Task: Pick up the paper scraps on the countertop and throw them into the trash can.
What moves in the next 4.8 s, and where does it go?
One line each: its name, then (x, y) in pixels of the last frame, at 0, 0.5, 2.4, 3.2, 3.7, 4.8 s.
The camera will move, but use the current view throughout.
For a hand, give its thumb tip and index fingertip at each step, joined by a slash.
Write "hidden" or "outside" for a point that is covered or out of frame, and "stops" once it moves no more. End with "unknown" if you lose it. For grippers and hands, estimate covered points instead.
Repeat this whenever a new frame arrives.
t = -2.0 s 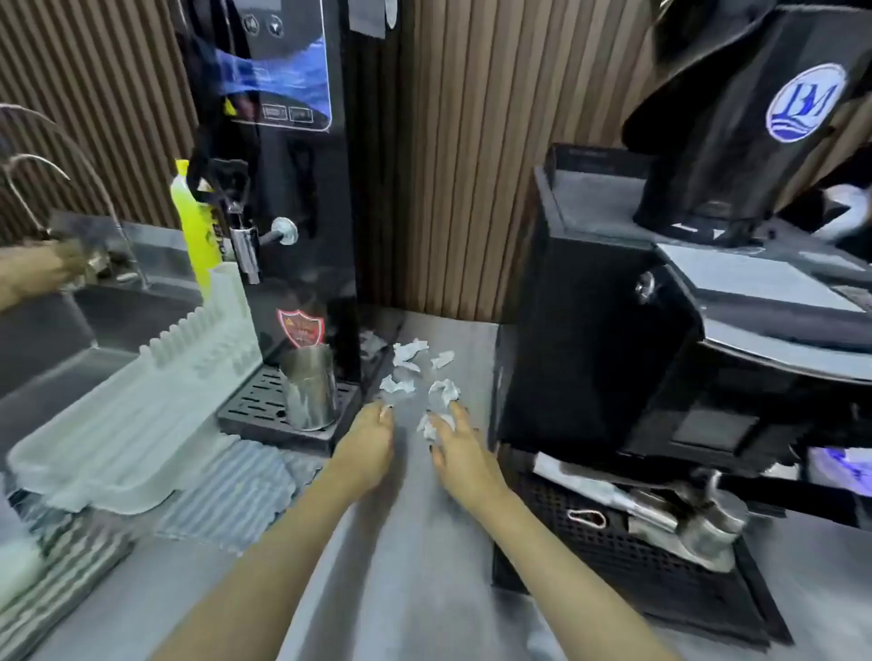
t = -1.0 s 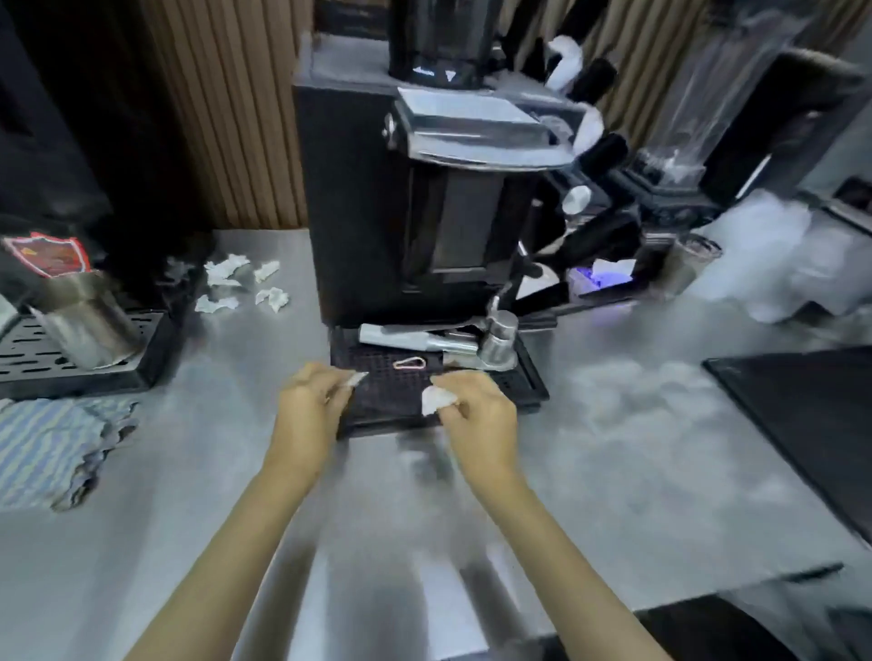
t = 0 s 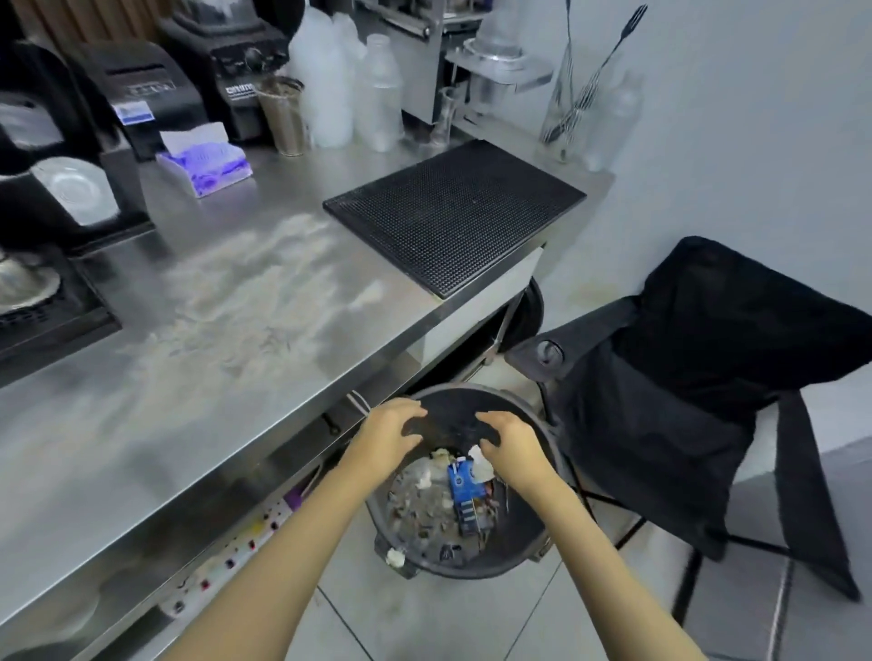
white paper scrap: hidden hidden hidden (355, 408) (433, 462) hidden
white paper scrap: hidden hidden outside (468, 421) (448, 484) hidden
left hand: (417, 437)/(422, 408) (288, 361)/(288, 325) outside (353, 439)/(368, 423) (414, 449)/(427, 450) outside
right hand: (484, 441)/(476, 412) (381, 356)/(361, 318) outside (473, 421)/(466, 403) (470, 462)/(476, 427) outside

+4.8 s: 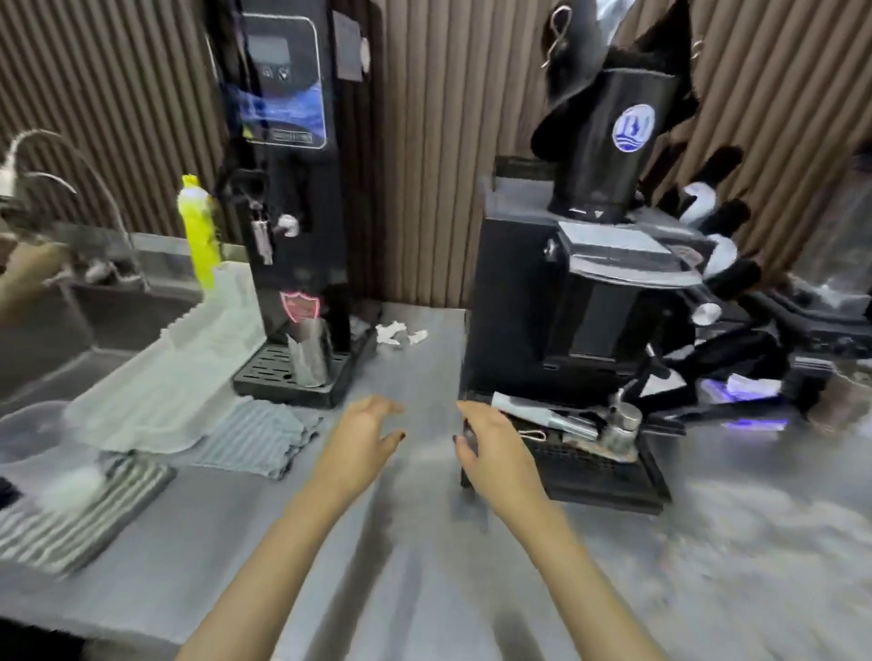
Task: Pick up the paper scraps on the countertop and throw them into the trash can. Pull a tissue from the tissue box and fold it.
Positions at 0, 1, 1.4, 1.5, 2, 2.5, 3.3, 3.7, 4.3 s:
large white paper scrap: (391, 333) (387, 324) (384, 324) (391, 327) (554, 506) outside outside hidden hidden
small white paper scrap: (418, 337) (416, 328) (415, 342) (415, 347) (641, 531) outside hidden hidden hidden
left hand: (397, 431)/(397, 406) (392, 334)/(404, 325) (389, 333)/(383, 340) (387, 345)/(389, 346) (538, 529)/(558, 512) outside outside outside (845, 471)/(837, 443)
right hand: (458, 433)/(452, 397) (407, 340)/(408, 334) (424, 358)/(414, 362) (420, 357)/(414, 362) (654, 558)/(645, 536) outside outside outside outside

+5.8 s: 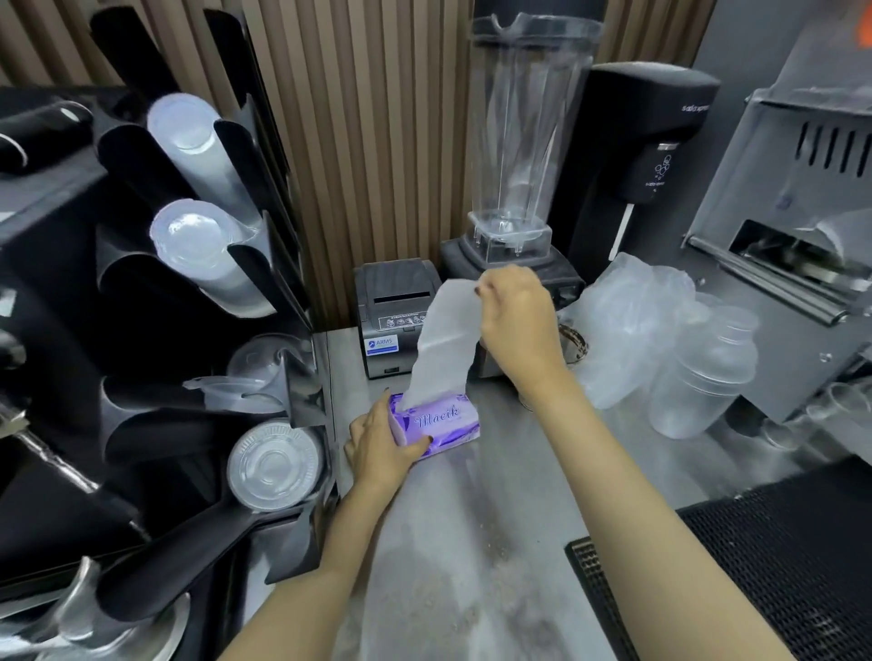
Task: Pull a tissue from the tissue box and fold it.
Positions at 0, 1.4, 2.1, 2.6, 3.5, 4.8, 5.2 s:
white tissue: (446, 341) hidden hidden hidden hidden hidden outside

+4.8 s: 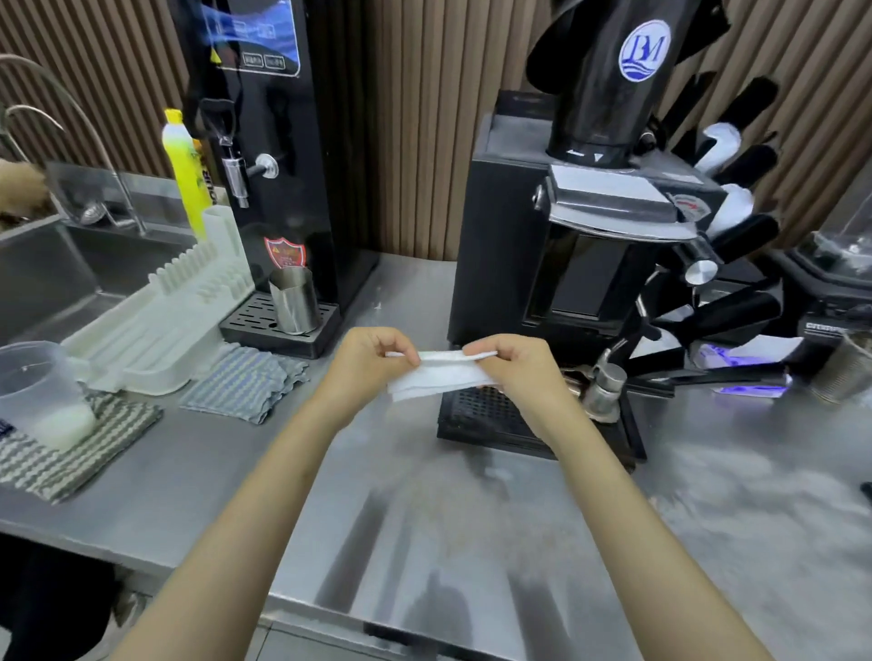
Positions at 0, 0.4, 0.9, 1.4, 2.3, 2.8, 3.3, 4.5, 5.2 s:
white tissue: (440, 373) (396, 332) (387, 356) (395, 366) (408, 372) (396, 427) (400, 402) (386, 402) (376, 450)
left hand: (409, 362)/(417, 365) (378, 327)/(383, 310) (367, 357)/(379, 351) (372, 372)/(377, 367) (384, 389)/(388, 386) (387, 424)/(378, 433) (388, 395)/(379, 408) (351, 425)/(360, 420) (344, 454)/(358, 452)
right hand: (483, 360)/(460, 354) (418, 328)/(413, 310) (420, 357)/(398, 350) (408, 373)/(399, 373) (434, 368)/(427, 371) (429, 448)/(419, 434) (420, 404)/(416, 407) (413, 397)/(404, 402) (417, 446)/(404, 449)

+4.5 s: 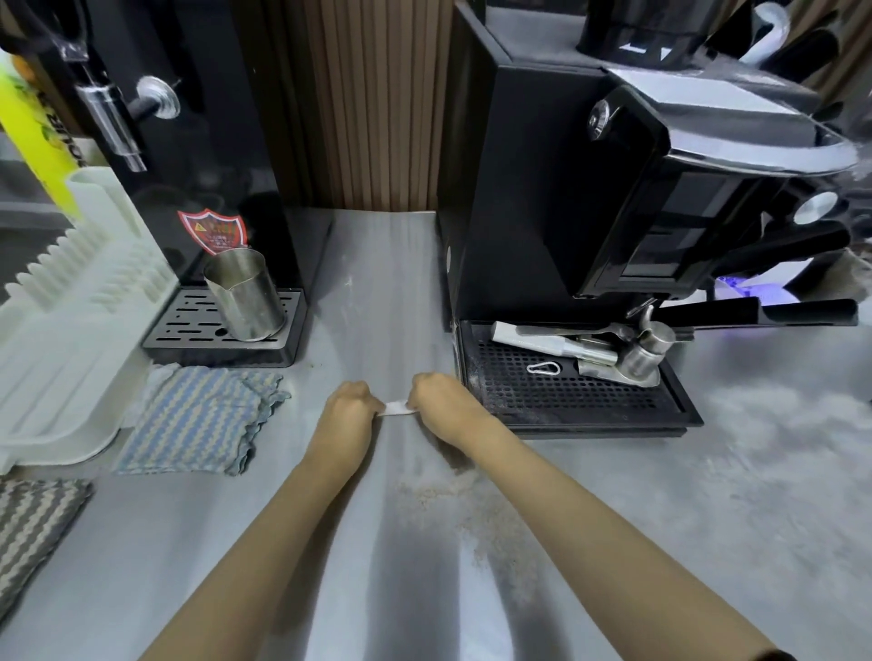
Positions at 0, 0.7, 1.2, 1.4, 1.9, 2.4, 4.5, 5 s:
white tissue: (396, 408) (406, 477) (453, 530) (432, 472) (485, 493) (486, 528) (564, 502) (564, 478)
left hand: (357, 442)/(369, 436) (368, 492)/(382, 483) (422, 570)/(447, 565) (416, 481)/(406, 504) (460, 489)/(464, 504) (437, 549)/(462, 542) (541, 541)/(549, 531) (539, 487)/(538, 470)
right hand: (432, 397)/(418, 403) (457, 462)/(440, 468) (491, 500)/(468, 506) (473, 461)/(465, 470) (528, 521)/(512, 515) (540, 537)/(519, 541) (589, 514)/(584, 513) (603, 492)/(577, 486)

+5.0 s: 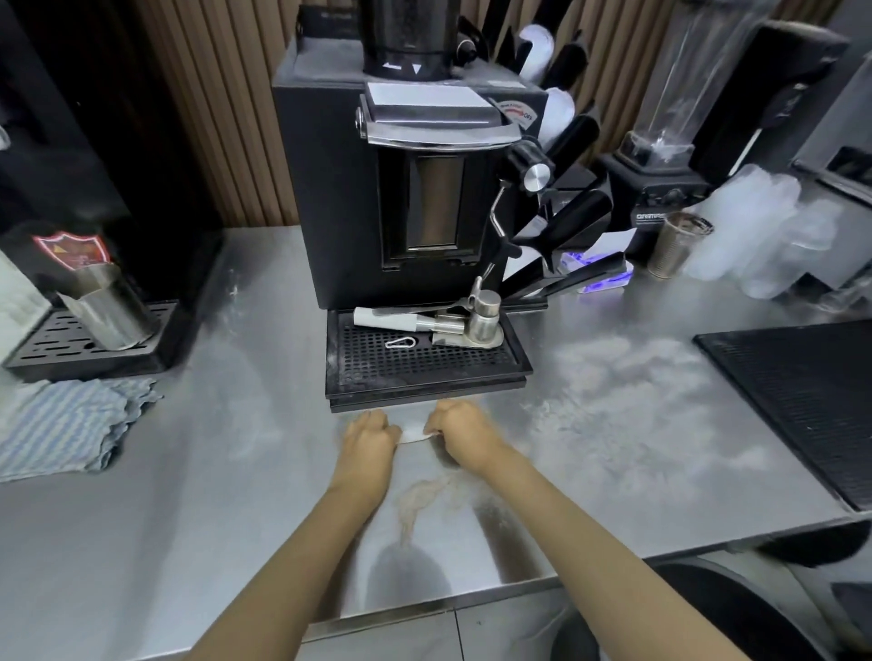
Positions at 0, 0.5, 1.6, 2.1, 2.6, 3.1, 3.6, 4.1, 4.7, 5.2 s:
white tissue: (414, 433) (366, 496) (478, 504) (382, 450) (506, 450) (493, 531) (527, 474) (506, 536) (513, 539) (531, 474)
left hand: (381, 440)/(395, 431) (345, 555)/(355, 543) (524, 608)/(527, 588) (354, 463)/(355, 478) (479, 464)/(480, 459) (479, 509)/(463, 522) (514, 457)/(502, 453) (494, 514)/(472, 520) (505, 516)/(480, 520) (505, 445)/(504, 457)
right hand: (450, 441)/(431, 440) (391, 482)/(396, 485) (491, 502)/(491, 508) (412, 427)/(407, 426) (527, 444)/(522, 444) (516, 587)/(509, 579) (554, 494)/(545, 494) (522, 597)/(519, 600) (528, 559)/(533, 568) (561, 502)/(547, 495)

